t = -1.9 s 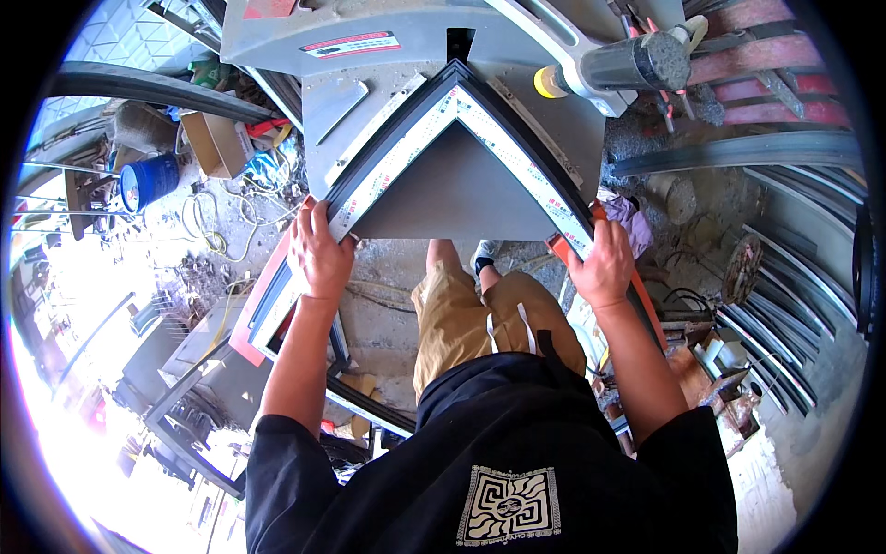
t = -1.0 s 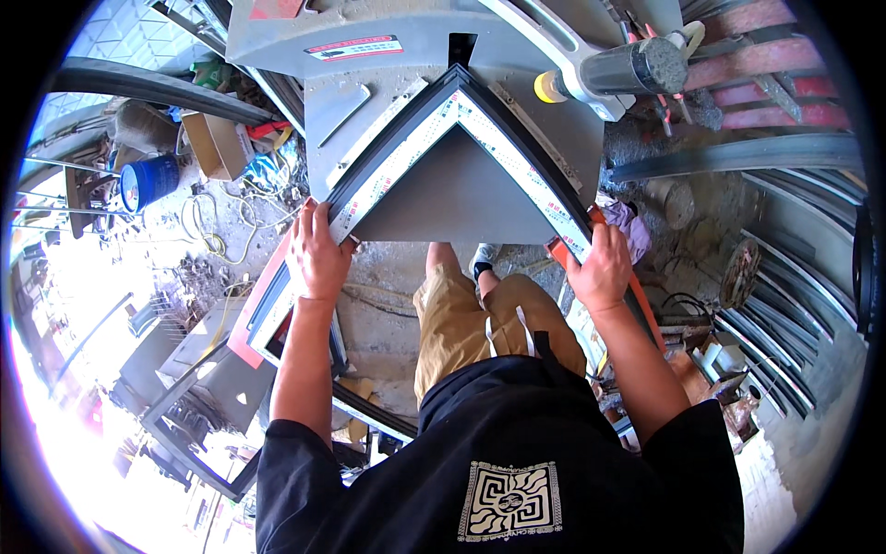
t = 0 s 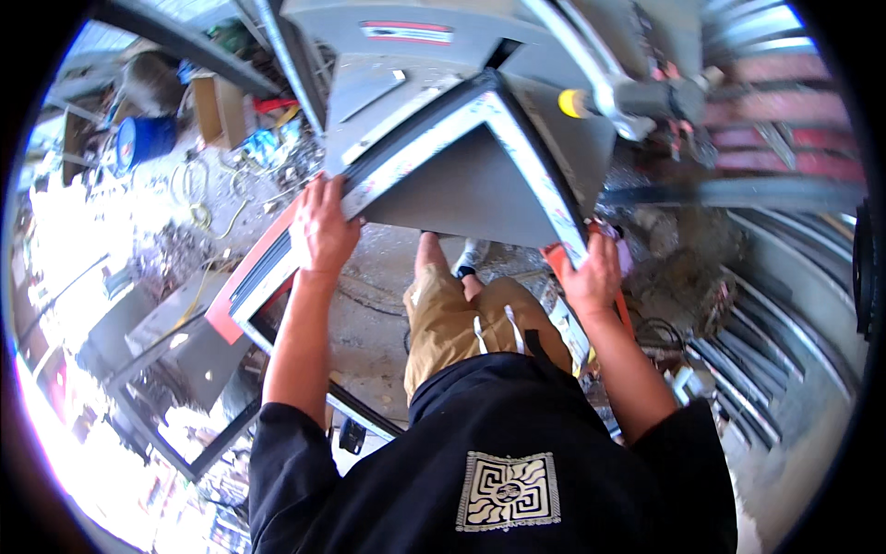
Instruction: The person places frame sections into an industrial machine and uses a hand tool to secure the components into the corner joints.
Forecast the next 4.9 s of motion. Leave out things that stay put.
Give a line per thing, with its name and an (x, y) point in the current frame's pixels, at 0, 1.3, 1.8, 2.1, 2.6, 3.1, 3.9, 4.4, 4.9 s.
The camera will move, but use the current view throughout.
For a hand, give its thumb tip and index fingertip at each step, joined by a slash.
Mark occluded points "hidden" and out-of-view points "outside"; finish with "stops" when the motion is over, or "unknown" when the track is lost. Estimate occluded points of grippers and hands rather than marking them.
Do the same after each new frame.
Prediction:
red-handled pliers: (662, 69) (662, 69) (652, 198) (622, 225) (623, 232) (613, 228) (581, 177) (581, 168) (560, 171)
left hand: (351, 213)/(340, 172) (393, 158)/(407, 111) (390, 160)/(404, 114) (387, 155)/(404, 110) (386, 156)/(402, 110) (386, 155)/(401, 108) (396, 162)/(409, 114) (402, 159)/(414, 117) (410, 156)/(417, 121)
right hand: (567, 250)/(588, 238) (648, 111)/(697, 99) (642, 240)/(662, 218) (628, 256)/(628, 234) (627, 252)/(621, 231) (618, 256)/(616, 234) (593, 207)/(589, 184) (600, 200)/(595, 181) (580, 215)/(574, 175)

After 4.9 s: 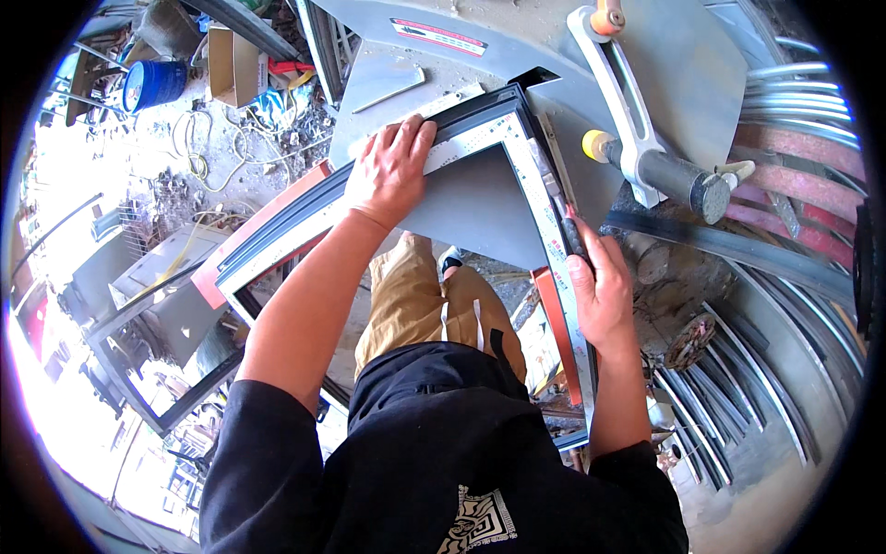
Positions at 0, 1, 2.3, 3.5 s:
red-handled pliers: (565, 208) (477, 77) (527, 198) (592, 206)
right hand: (574, 252)/(577, 211) (500, 80)/(504, 87) (554, 244)/(567, 213) (600, 230)/(603, 221)

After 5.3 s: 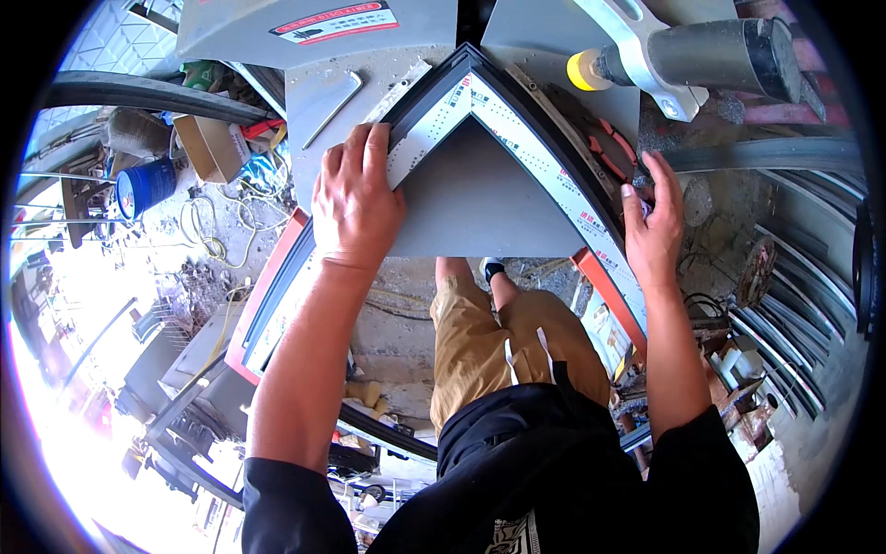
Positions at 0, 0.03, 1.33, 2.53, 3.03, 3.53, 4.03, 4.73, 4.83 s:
left hand: (381, 182)/(381, 121) (381, 183)/(381, 122) (379, 179)/(378, 121) (383, 163)/(387, 125) (388, 170)/(385, 123) (389, 171)/(385, 122) (380, 166)/(382, 125) stops
right hand: (630, 183)/(646, 153) (632, 186)/(648, 156) (515, 167)/(540, 113) (437, 59)/(478, 32) (439, 57)/(479, 31) (441, 57)/(482, 29) (447, 84)/(491, 54) (448, 57)/(476, 30) (450, 57)/(477, 31)

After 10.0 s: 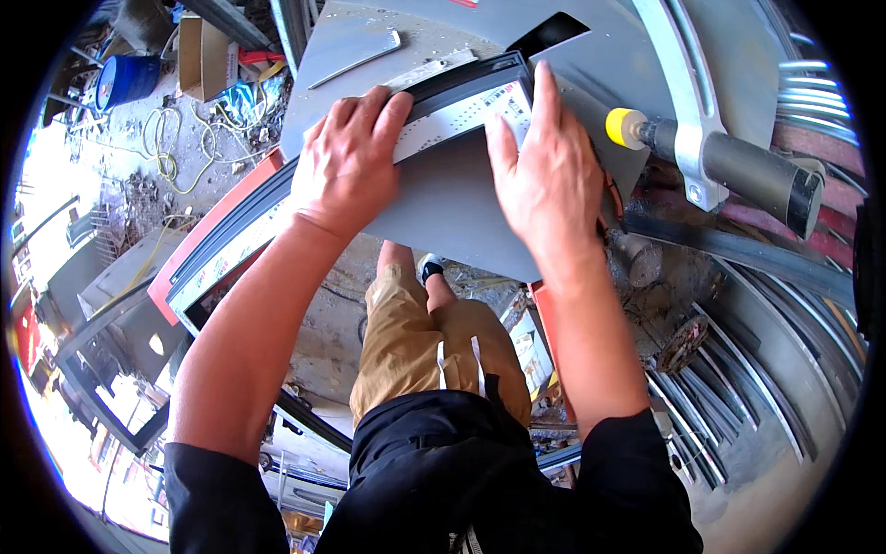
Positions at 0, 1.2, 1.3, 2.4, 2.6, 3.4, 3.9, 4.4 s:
left hand: (385, 141)/(407, 93) (365, 154)/(399, 90) (364, 154)/(399, 89) (355, 159)/(392, 93) (354, 160)/(392, 95) (350, 167)/(392, 96) stops
right hand: (497, 113)/(555, 65) (504, 160)/(553, 121) (504, 159)/(553, 120) (503, 163)/(553, 121) stops

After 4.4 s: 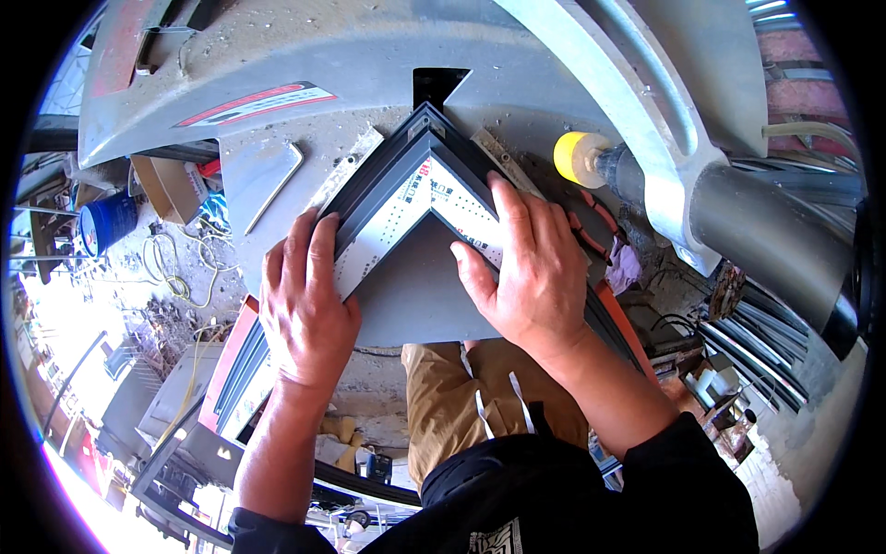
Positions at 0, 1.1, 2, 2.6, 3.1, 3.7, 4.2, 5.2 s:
left hand: (325, 289)/(327, 214) (339, 250)/(327, 192) (354, 238)/(346, 192) (366, 238)/(352, 191) (362, 239)/(351, 192) (360, 239)/(349, 194) (373, 237)/(358, 192) (362, 242)/(354, 198)
right hand: (463, 240)/(499, 171) (547, 273)/(579, 217) (480, 250)/(474, 202) (507, 245)/(497, 193) (506, 247)/(495, 194) (507, 245)/(495, 193) (512, 243)/(505, 193) (524, 262)/(513, 206)

